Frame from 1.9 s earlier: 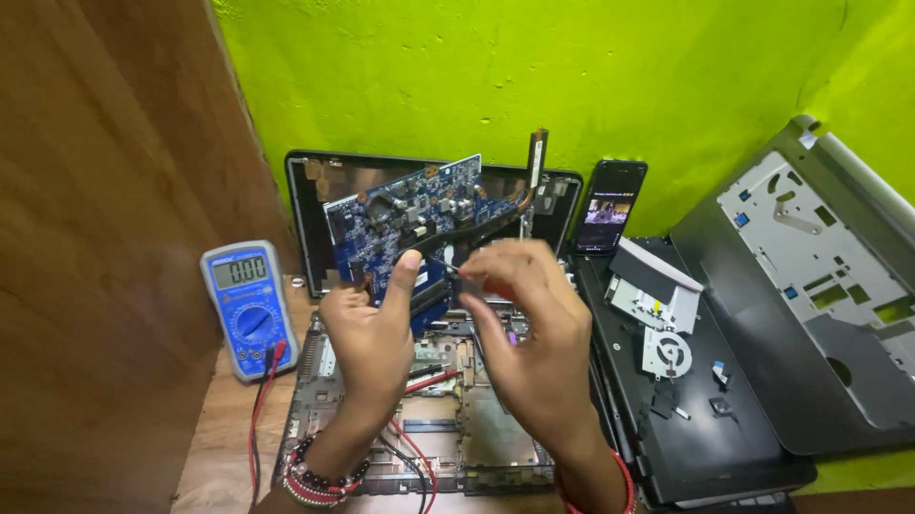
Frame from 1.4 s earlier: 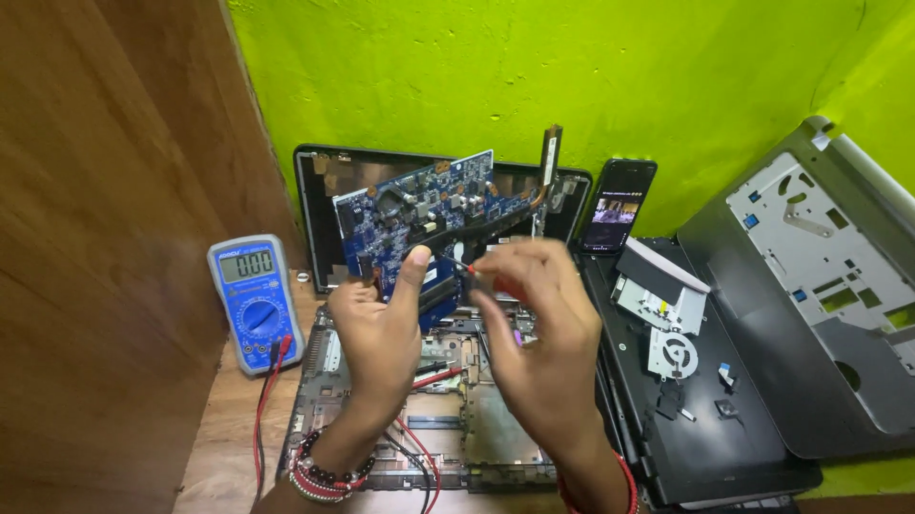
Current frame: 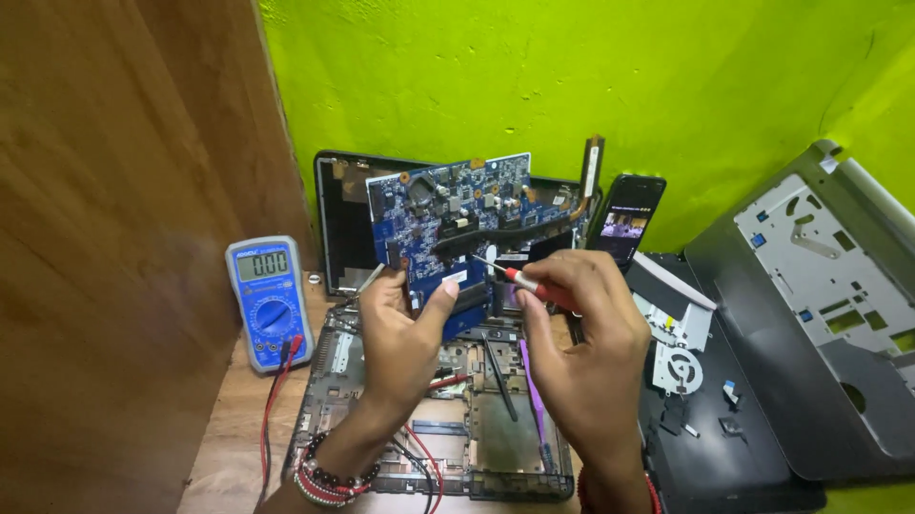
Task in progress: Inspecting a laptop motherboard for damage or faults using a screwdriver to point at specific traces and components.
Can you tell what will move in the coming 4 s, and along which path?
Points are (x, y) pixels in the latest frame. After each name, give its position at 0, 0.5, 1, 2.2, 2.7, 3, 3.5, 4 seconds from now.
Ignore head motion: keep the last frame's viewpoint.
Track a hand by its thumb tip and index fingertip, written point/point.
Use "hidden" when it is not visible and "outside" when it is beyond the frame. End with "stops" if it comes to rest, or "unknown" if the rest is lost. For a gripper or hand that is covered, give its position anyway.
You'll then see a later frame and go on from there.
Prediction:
blue laptop motherboard: (459, 236) (466, 228) (465, 233) (466, 231) (471, 233) (450, 226) (444, 223) (458, 226)
red and white screwdriver: (530, 284) (524, 281) (518, 285) (508, 290) (515, 292) (514, 292) (511, 286) (520, 291)
left hand: (448, 288)/(410, 269) (452, 275)/(448, 273) (446, 279)/(414, 271) (444, 273)/(450, 286) (451, 281)/(451, 307) (434, 274)/(426, 314) (425, 270)/(433, 266) (442, 274)/(449, 262)
right hand: (524, 288)/(526, 272) (521, 288)/(524, 276) (516, 294)/(519, 289) (510, 297)/(510, 287) (514, 300)/(513, 299) (507, 285)/(507, 285) (502, 290)/(516, 270) (501, 290)/(520, 269)

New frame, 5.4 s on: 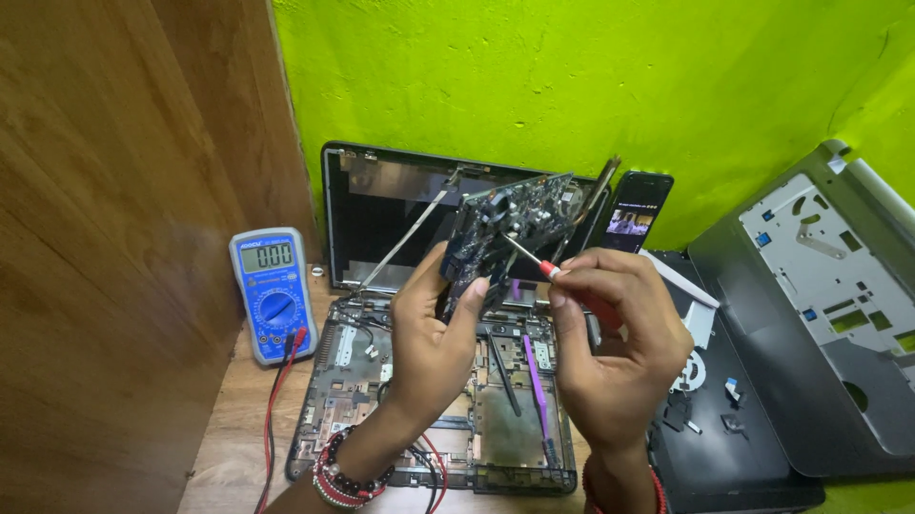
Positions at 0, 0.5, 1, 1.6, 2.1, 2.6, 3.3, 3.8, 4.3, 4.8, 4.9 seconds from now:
blue laptop motherboard: (505, 231) (504, 232) (511, 236) (470, 222) stops
red and white screwdriver: (558, 276) (551, 278) (568, 274) (542, 272) (526, 280) (514, 282) stops
left hand: (485, 276)/(494, 255) (478, 281)/(471, 236) (485, 279)/(501, 256) (460, 267)/(455, 243) (462, 266)/(459, 251) (457, 268)/(455, 255) (456, 268)/(455, 267) (456, 269)/(455, 270) (457, 269)/(459, 277) (452, 266)/(455, 264) (454, 264)/(458, 268)
right hand: (558, 280)/(557, 281) (558, 277)/(552, 276) (562, 270)/(564, 277) (541, 274)/(550, 276) (523, 280)/(532, 294) (509, 285)/(521, 285) (521, 279)/(519, 278) (503, 294)/(516, 274) (514, 295)/(524, 283) (514, 291)/(515, 282) (512, 283)/(516, 278)

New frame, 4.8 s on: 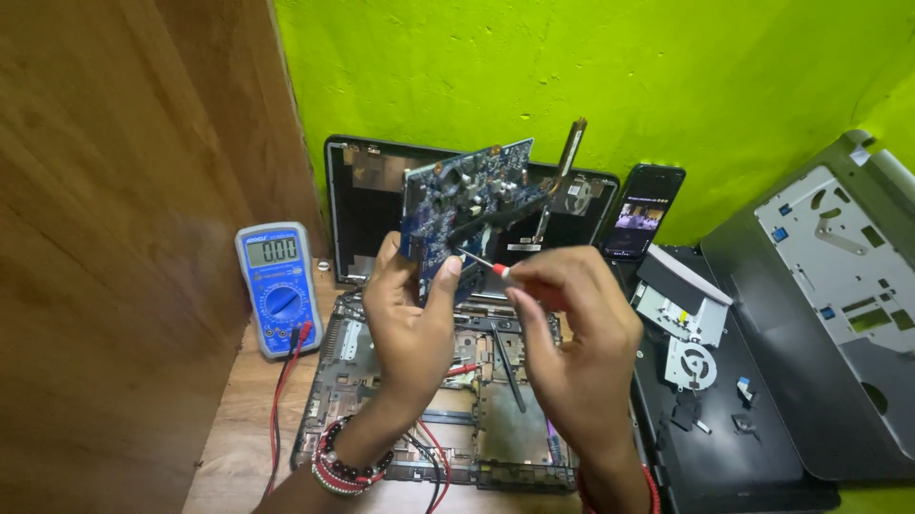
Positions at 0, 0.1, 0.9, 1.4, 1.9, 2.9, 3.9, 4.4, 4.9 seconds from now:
blue laptop motherboard: (467, 217) (470, 218) (477, 227) (487, 234) (492, 231) (466, 232) (484, 238) (476, 236) (485, 237)
red and white screwdriver: (510, 274) (514, 275) (565, 249) (569, 251) (572, 254) (570, 254) (584, 255) (577, 252) (583, 257)
left hand: (452, 259)/(456, 258) (455, 258)/(459, 262) (468, 271)/(447, 229) (477, 273)/(460, 229) (480, 273)/(466, 224) (469, 280)/(442, 240) (484, 292)/(461, 237) (481, 291)/(456, 234) (486, 291)/(469, 243)
right hand: (513, 286)/(514, 276) (511, 277)/(515, 272) (567, 256)/(567, 249) (572, 256)/(570, 251) (570, 256)/(575, 255) (581, 248)/(580, 257) (590, 242)/(600, 239) (568, 253)/(580, 250) (580, 250)/(589, 258)

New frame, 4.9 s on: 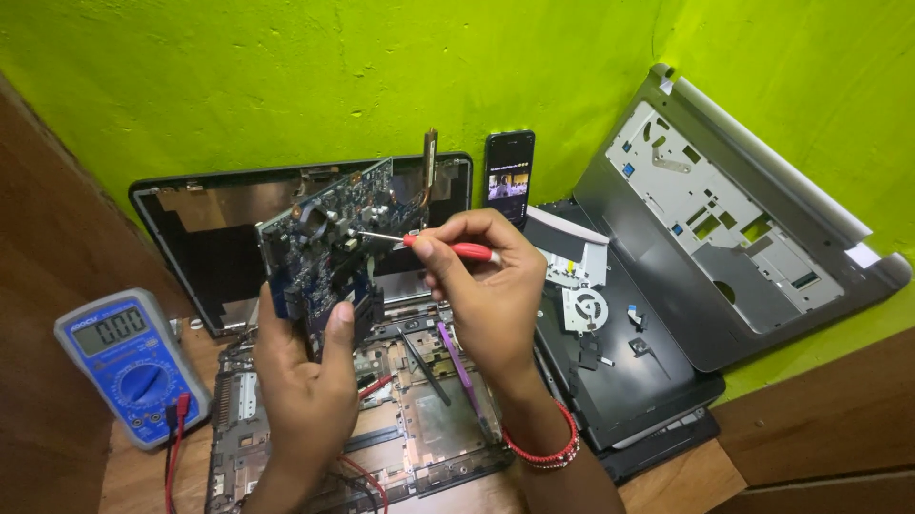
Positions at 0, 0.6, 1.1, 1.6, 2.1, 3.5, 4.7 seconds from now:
blue laptop motherboard: (329, 250) (313, 245) (325, 246) (324, 246) (328, 248) (353, 248) (359, 252)
red and white screwdriver: (426, 244) (459, 222) (438, 237) (435, 236) (438, 233) (448, 236) (460, 234)
left hand: (345, 304)/(315, 260) (314, 288)/(293, 284) (325, 291)/(303, 294) (323, 298)/(295, 320) (332, 302)/(303, 250) (360, 308)/(347, 264) (365, 308)/(350, 259)
right hand: (419, 238)/(433, 243) (453, 228)/(459, 223) (438, 238)/(445, 232) (436, 242)/(443, 234) (437, 228)/(443, 225) (440, 239)/(446, 227) (455, 217)/(470, 216)

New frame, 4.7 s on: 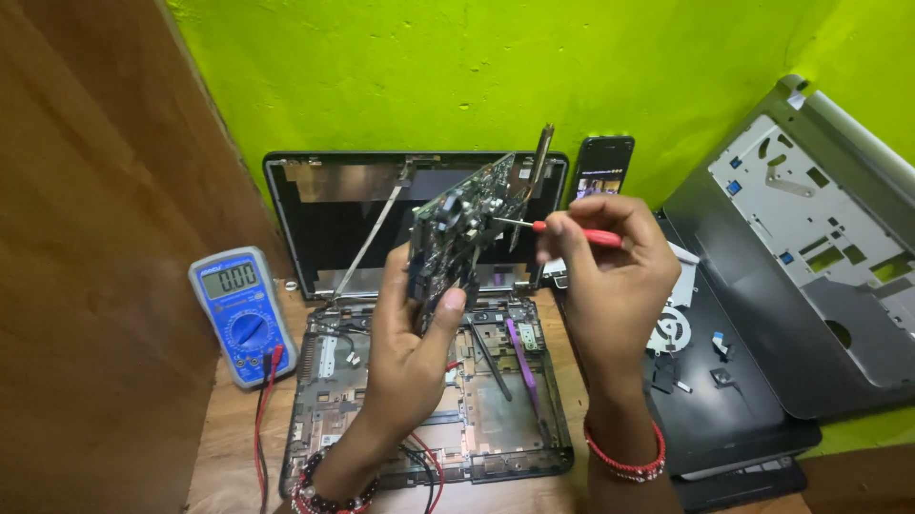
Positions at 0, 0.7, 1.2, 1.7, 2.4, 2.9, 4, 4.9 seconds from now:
blue laptop motherboard: (459, 236) (438, 229) (449, 232) (416, 226) (392, 221) (382, 219) (353, 216) (347, 219)
red and white screwdriver: (558, 230) (542, 228) (549, 231) (552, 227) (535, 234) (518, 231) (512, 236) (507, 236)
left hand: (459, 289)/(448, 241) (442, 289)/(406, 230) (447, 296)/(388, 244) (413, 275)/(401, 269) (390, 268)/(363, 232) (381, 269)/(351, 231) (357, 266)/(326, 214) (362, 281)/(298, 231)
right hand: (555, 213)/(571, 213) (544, 212)/(551, 223) (540, 224)/(562, 206) (549, 223)/(570, 197) (532, 232)/(547, 207) (524, 243)/(518, 211) (522, 227)/(506, 237) (533, 225)/(510, 271)

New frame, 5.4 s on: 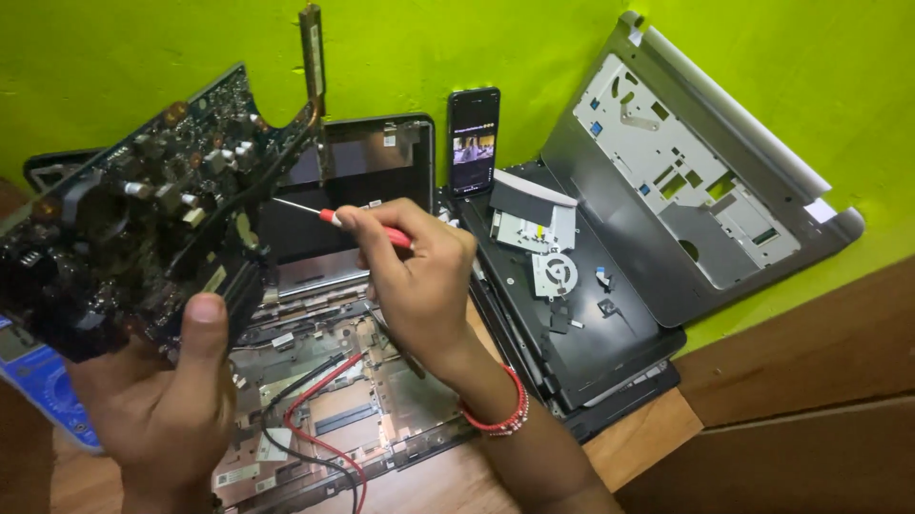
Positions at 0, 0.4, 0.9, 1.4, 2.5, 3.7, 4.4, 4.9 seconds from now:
blue laptop motherboard: (172, 228) (215, 230) (188, 230) (162, 232) (255, 220) (199, 205) (67, 208) outside
red and white screwdriver: (347, 221) (339, 220) (367, 218) (350, 218) (363, 223) (375, 222) (357, 255) (315, 347)
left hand: (208, 298)/(99, 247) (253, 302)/(156, 252) (227, 299)/(161, 261) (223, 299)/(117, 249) (259, 290)/(216, 226) (152, 267)/(144, 222) (9, 281)/(26, 220) outside
right hand: (349, 213)/(345, 230) (363, 239)/(346, 224) (377, 203)/(371, 215) (353, 218)/(354, 227) (370, 226)/(367, 227) (365, 242)/(347, 204) (324, 260)/(313, 267) (301, 364)/(299, 350)

